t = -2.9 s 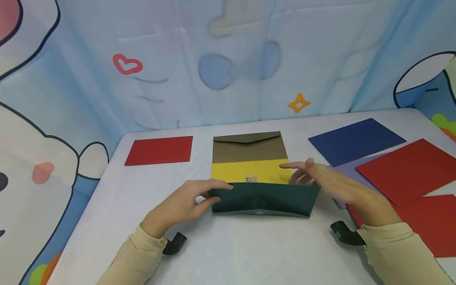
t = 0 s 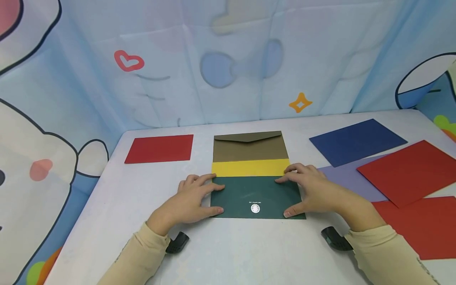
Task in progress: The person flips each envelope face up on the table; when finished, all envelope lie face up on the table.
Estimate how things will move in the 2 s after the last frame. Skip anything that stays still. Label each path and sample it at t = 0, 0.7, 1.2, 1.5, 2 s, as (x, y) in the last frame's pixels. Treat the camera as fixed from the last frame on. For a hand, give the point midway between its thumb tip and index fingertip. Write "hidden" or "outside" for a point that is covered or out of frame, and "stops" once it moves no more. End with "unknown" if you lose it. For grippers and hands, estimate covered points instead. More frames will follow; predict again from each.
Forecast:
left hand: (236, 197) (236, 198) (210, 168) (176, 151) (163, 158)

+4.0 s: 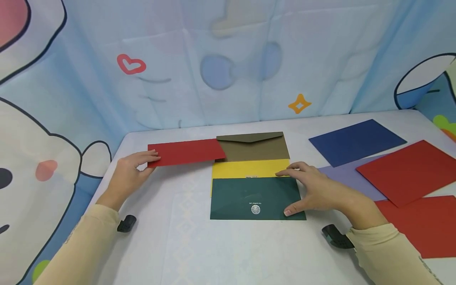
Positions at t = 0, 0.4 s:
red envelope: (186, 153) (198, 149)

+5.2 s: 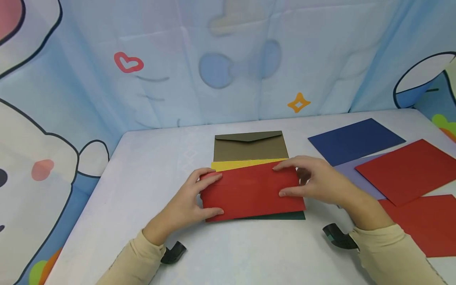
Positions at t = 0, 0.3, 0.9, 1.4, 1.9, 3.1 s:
red envelope: (252, 191) (250, 202) (252, 210) stops
red envelope: (410, 171) (410, 171) (410, 171) (410, 171) (418, 167) (374, 167)
left hand: (235, 191) (235, 197) (237, 205) stops
right hand: (288, 181) (288, 193) (297, 189) (356, 158) (375, 167) (347, 172)

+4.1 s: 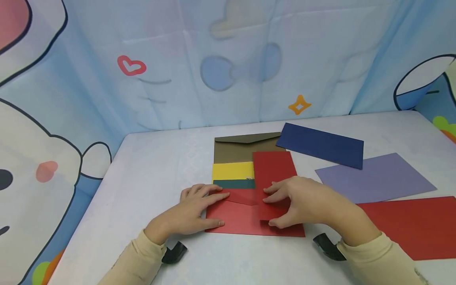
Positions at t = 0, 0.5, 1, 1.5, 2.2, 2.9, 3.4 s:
red envelope: (275, 182) (247, 198) (251, 197) (254, 196) (255, 198) (250, 181) (250, 178)
left hand: (239, 205) (235, 195) (234, 196) (233, 200) (237, 203) (228, 181) (221, 171)
right hand: (278, 211) (272, 234) (289, 221) (295, 211) (291, 209) (290, 180) (295, 161)

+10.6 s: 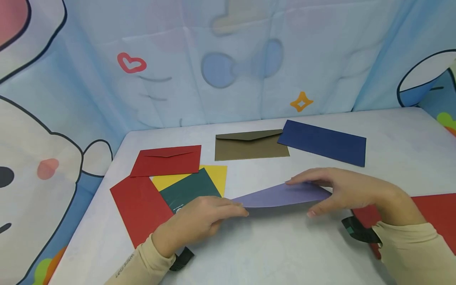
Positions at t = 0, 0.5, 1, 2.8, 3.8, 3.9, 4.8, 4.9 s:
lavender envelope: (278, 196) (275, 187) (268, 193) (289, 190) (335, 185) (340, 185) stops
navy blue envelope: (323, 143) (323, 143) (323, 143) (323, 143) (323, 142) (323, 142) (315, 150) (314, 150)
left hand: (249, 210) (249, 200) (245, 195) (245, 205) (246, 207) stops
right hand: (308, 196) (305, 183) (302, 182) (320, 182) unknown

